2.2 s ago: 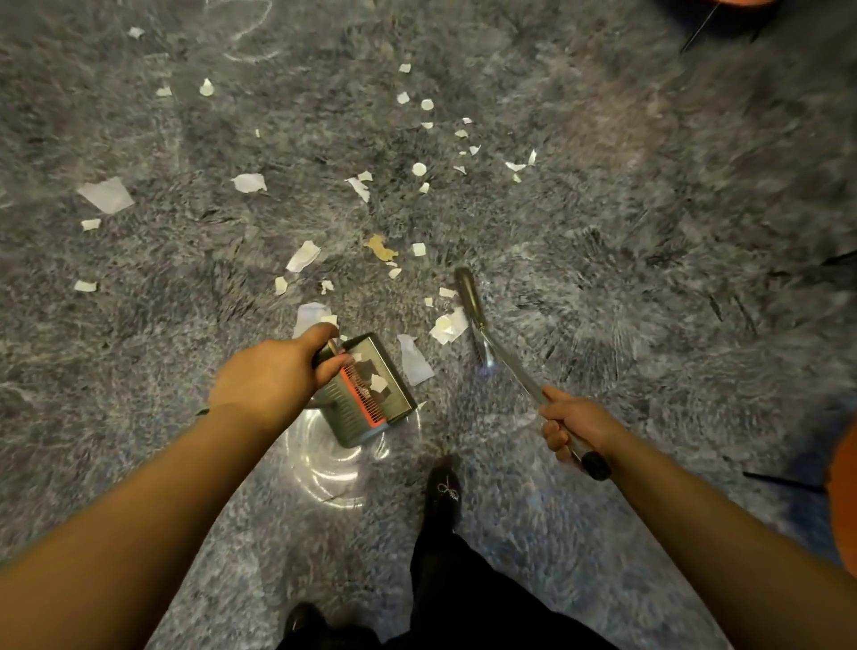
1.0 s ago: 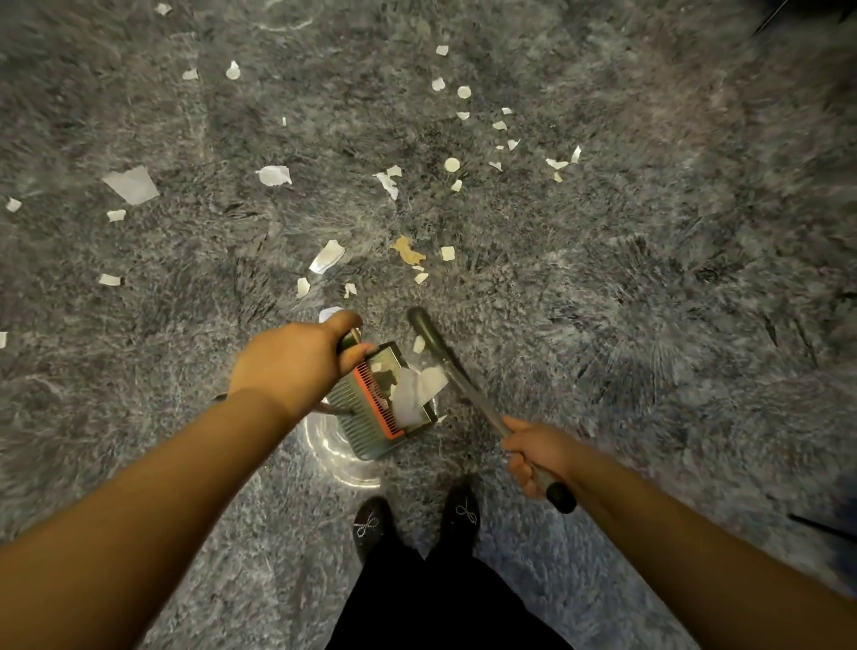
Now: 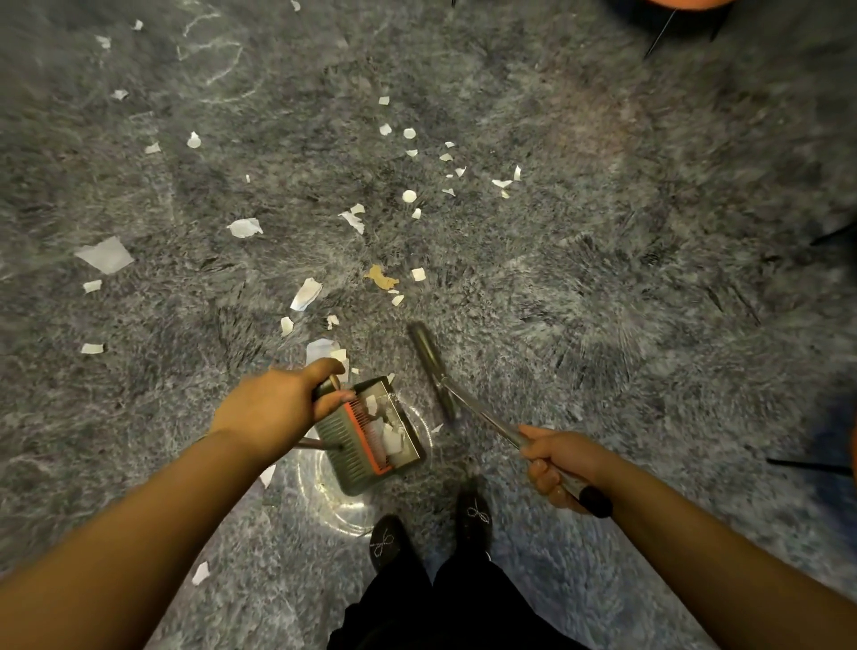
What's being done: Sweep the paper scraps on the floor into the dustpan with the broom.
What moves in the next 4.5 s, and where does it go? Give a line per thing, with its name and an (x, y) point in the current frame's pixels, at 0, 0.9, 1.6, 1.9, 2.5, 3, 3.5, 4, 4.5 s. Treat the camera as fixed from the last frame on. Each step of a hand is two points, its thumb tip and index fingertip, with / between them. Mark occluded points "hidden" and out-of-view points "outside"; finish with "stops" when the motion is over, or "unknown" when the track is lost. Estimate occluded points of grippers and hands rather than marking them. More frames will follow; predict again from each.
long-handled broom: (479, 409) (437, 464) (395, 452) (282, 525) outside outside (218, 452) (313, 297) (330, 249)
gray dustpan with orange comb: (368, 436) (360, 450) (279, 514) outside outside outside outside (138, 454) (193, 333)
translucent paper sheet: (321, 351) (321, 351) (321, 351) (321, 351) (321, 351) (321, 351) (321, 351) (350, 298) (354, 276)
left hand: (348, 391)/(342, 361) (346, 395)/(335, 368) (199, 528)/(179, 501) outside outside outside outside (30, 514)/(10, 519) (107, 347)/(89, 345)
right hand: (525, 454)/(519, 429) (478, 490)/(466, 468) (449, 465)/(433, 444) (353, 516)/(335, 494) outside (144, 633)/(136, 638) (253, 427)/(249, 428) (348, 291)/(342, 292) (374, 252)/(371, 247)

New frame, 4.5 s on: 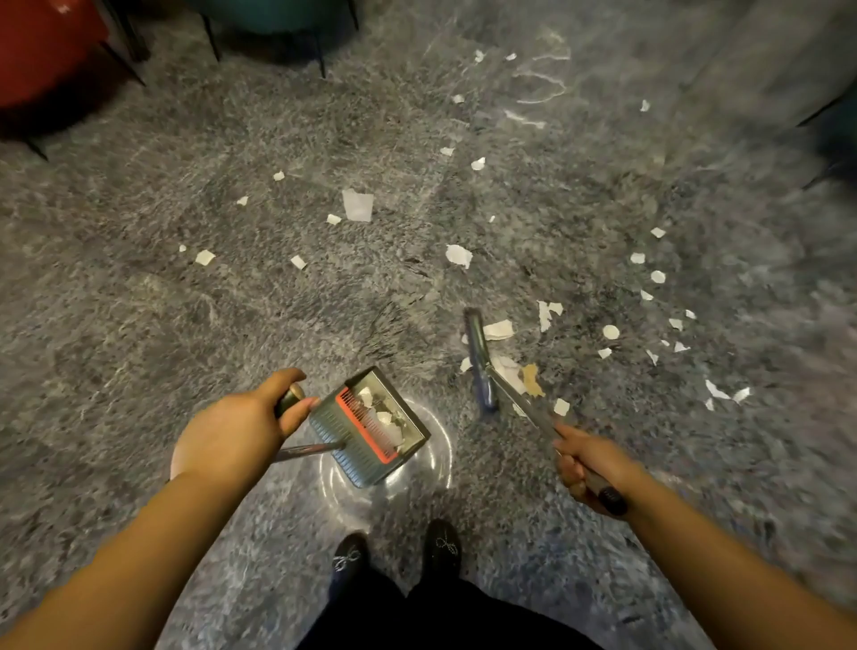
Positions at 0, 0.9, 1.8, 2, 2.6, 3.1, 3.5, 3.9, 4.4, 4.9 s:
long-handled broom: (521, 401) (593, 344) (518, 295) (475, 288) (475, 288) (566, 333) (636, 377) (630, 383) (551, 341) (559, 346)
gray dustpan with orange comb: (368, 426) (463, 282) (469, 225) (452, 221) (437, 222) (516, 246) (559, 268) (573, 273) (547, 268) (518, 264)
translucent paper sheet: (508, 373) (508, 373) (475, 350) hidden hidden hidden hidden hidden hidden hidden
oblong white paper scrap: (498, 330) (498, 330) (497, 245) hidden hidden hidden hidden hidden hidden hidden
crumpled white paper strip: (544, 316) (544, 316) (512, 292) (470, 288) hidden hidden hidden hidden hidden hidden
left hand: (309, 401)/(299, 373) (466, 222)/(463, 211) (477, 170)/(473, 167) (465, 173)/(460, 171) (450, 180)/(452, 177) (521, 205)/(530, 207) (578, 232)/(580, 230) (586, 236)/(583, 234) (573, 241)/(573, 240) (537, 229)/(544, 227)
right hand: (558, 447)/(556, 427) (605, 386)/(600, 367) (514, 324)/(508, 322) (479, 316)/(476, 324) (480, 324)/(487, 319) (563, 372)/(569, 363) (636, 408)/(639, 404) (625, 415)/(626, 409) (556, 374)/(555, 362) (558, 383)/(564, 375)

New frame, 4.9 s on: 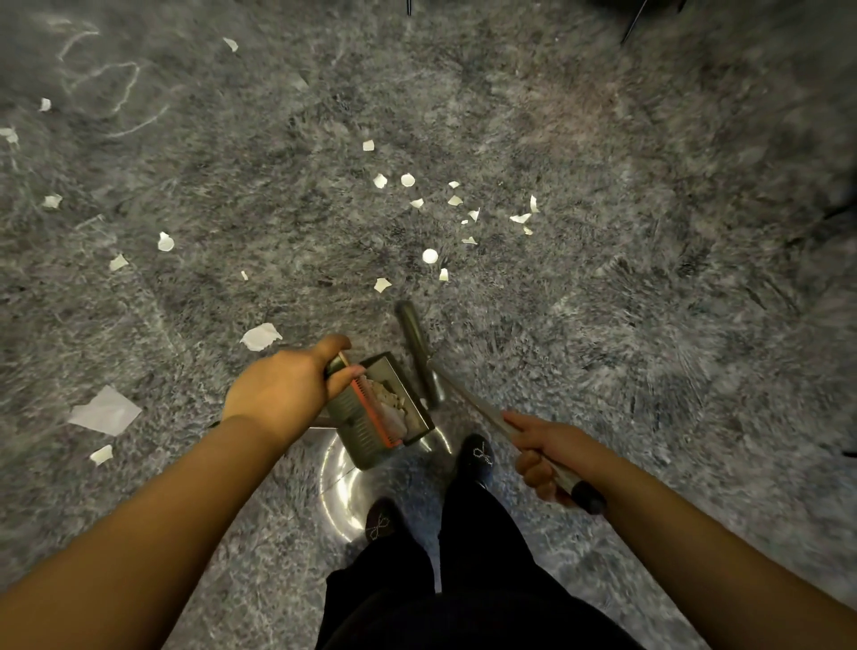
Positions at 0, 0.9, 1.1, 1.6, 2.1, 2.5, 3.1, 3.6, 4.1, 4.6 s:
long-handled broom: (473, 399) (414, 442) (427, 440) (467, 353) (501, 207) (491, 179) (434, 215) (424, 235) (459, 211) (551, 132)
gray dustpan with orange comb: (378, 410) (347, 431) (341, 437) (350, 375) (371, 230) (380, 184) (364, 180) (344, 201) (382, 163) (467, 95)
brown paper scrap: hidden hidden hidden hidden (370, 261) (375, 237) (367, 237) (352, 250) (386, 212) (431, 173)
round white paper scrap: (430, 256) (430, 256) (430, 256) (430, 256) (430, 256) (430, 256) (381, 294) hidden hidden hidden
left hand: (355, 371)/(347, 339) (325, 383)/(318, 355) (316, 393)/(308, 358) (294, 326)/(279, 307) (339, 180)/(320, 176) (358, 121)/(336, 129) (336, 126)/(317, 129) (324, 152)/(306, 156) (357, 119)/(342, 118) (455, 53)/(439, 53)
right hand: (515, 438)/(501, 412) (457, 472)/(439, 450) (471, 471)/(453, 445) (507, 387)/(494, 363) (535, 225)/(523, 220) (519, 191)/(506, 189) (463, 225)/(451, 223) (458, 241)/(447, 242) (492, 221)/(485, 218) (583, 141)/(578, 145)

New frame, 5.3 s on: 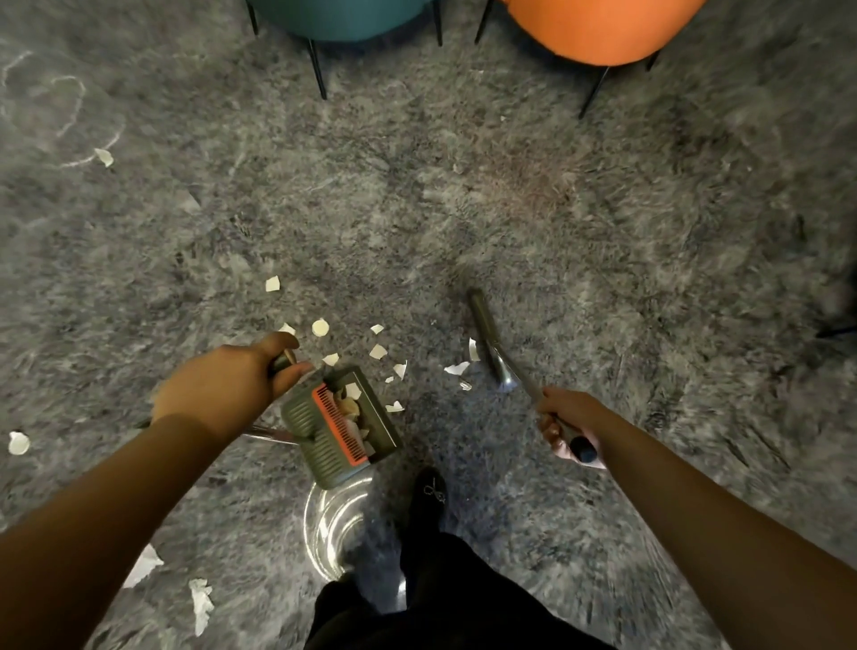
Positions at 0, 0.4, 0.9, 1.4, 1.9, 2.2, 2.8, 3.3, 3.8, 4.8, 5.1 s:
long-handled broom: (520, 375) (476, 400) (379, 456) (359, 486) (379, 446) (384, 408) (320, 455) (323, 457) (333, 402) (275, 413) (267, 362)
gray dustpan with orange comb: (339, 426) (331, 422) (294, 452) (259, 490) (215, 493) (203, 486) (191, 483) (182, 496) (154, 487) (112, 507) (77, 495)
brown paper scrap: (348, 407) (341, 406) (303, 426) (259, 448) (217, 470) (204, 464) (195, 459) hidden hidden hidden hidden
left hand: (305, 367)/(293, 335) (288, 382)/(275, 354) (266, 410)/(260, 377) (236, 442)/(237, 396) (181, 426)/(171, 402) (167, 436)/(159, 411) (161, 429)/(153, 403) (151, 437)/(150, 403) (113, 437)/(117, 399) (19, 488)/(18, 463) outside
right hand: (540, 412)/(530, 396) (493, 442)/(486, 422) (403, 500)/(403, 469) (396, 519)/(398, 483) (407, 481)/(414, 448) (409, 443)/(414, 414) (349, 485)/(355, 456) (366, 476)/(365, 449) (354, 428)/(363, 402) (312, 434)/(318, 406) (296, 373)/(305, 352)

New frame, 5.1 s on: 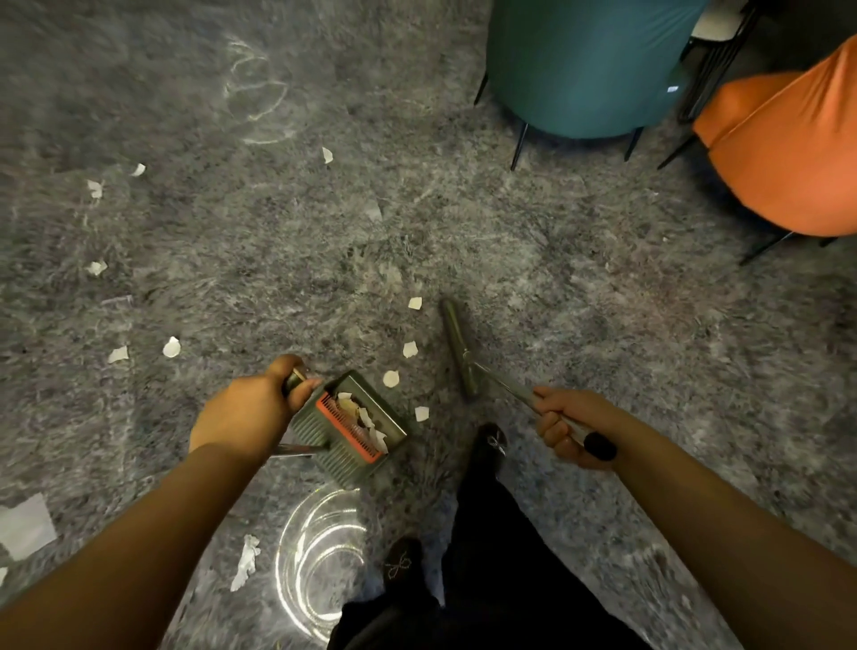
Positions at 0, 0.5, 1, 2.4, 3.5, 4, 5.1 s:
long-handled broom: (505, 383) (478, 284) (459, 277) (431, 394) (436, 413) (446, 431) (404, 402)
gray dustpan with orange comb: (349, 428) (350, 347) (355, 320) (331, 421) (320, 453) (322, 453) (310, 492)
brown paper scrap: hidden hidden hidden (333, 401) (324, 426) (326, 430) (298, 469)
round white paper scrap: (391, 378) (391, 378) (391, 378) (381, 426) hidden hidden hidden
small square paper scrap: (415, 303) (415, 303) hidden (386, 379) hidden hidden hidden
left hand: (313, 377)/(298, 362) (322, 310)/(304, 301) (339, 284)/(318, 279) (298, 380)/(284, 362) (295, 420)/(290, 388) (296, 418)/(289, 392) (244, 485)/(221, 460)
right hand: (539, 404)/(533, 387) (508, 290)/(506, 284) (490, 286)/(483, 280) (457, 425)/(455, 419) (481, 429)/(467, 416) (474, 465)/(470, 445) (451, 412)/(437, 395)

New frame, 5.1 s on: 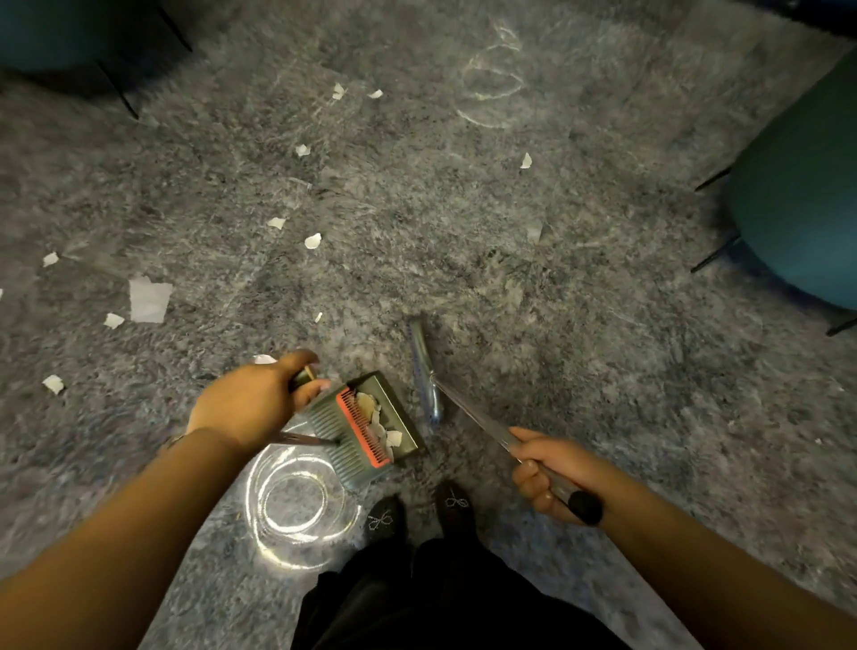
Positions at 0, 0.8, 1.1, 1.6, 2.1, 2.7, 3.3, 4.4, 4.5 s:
long-handled broom: (475, 413) (293, 418) (240, 398) (184, 370) (127, 461) (42, 518) outside outside outside
gray dustpan with orange comb: (363, 429) (78, 575) (11, 596) outside outside outside outside outside outside
brown paper scrap: (366, 405) (61, 552) outside outside outside hidden hidden outside outside
crumpled white paper strip: (258, 435) (258, 435) (258, 435) (258, 435) (233, 470) hidden hidden hidden hidden
rounded white paper scrap: (265, 359) (265, 359) (265, 359) (259, 371) (210, 460) hidden hidden hidden hidden
left hand: (325, 387)/(317, 355) outside outside outside outside outside outside outside outside
right hand: (512, 452)/(506, 428) (328, 436)/(331, 413) (268, 410)/(277, 386) (211, 377)/(217, 370) (153, 463)/(163, 445) (76, 499)/(93, 477) outside outside outside

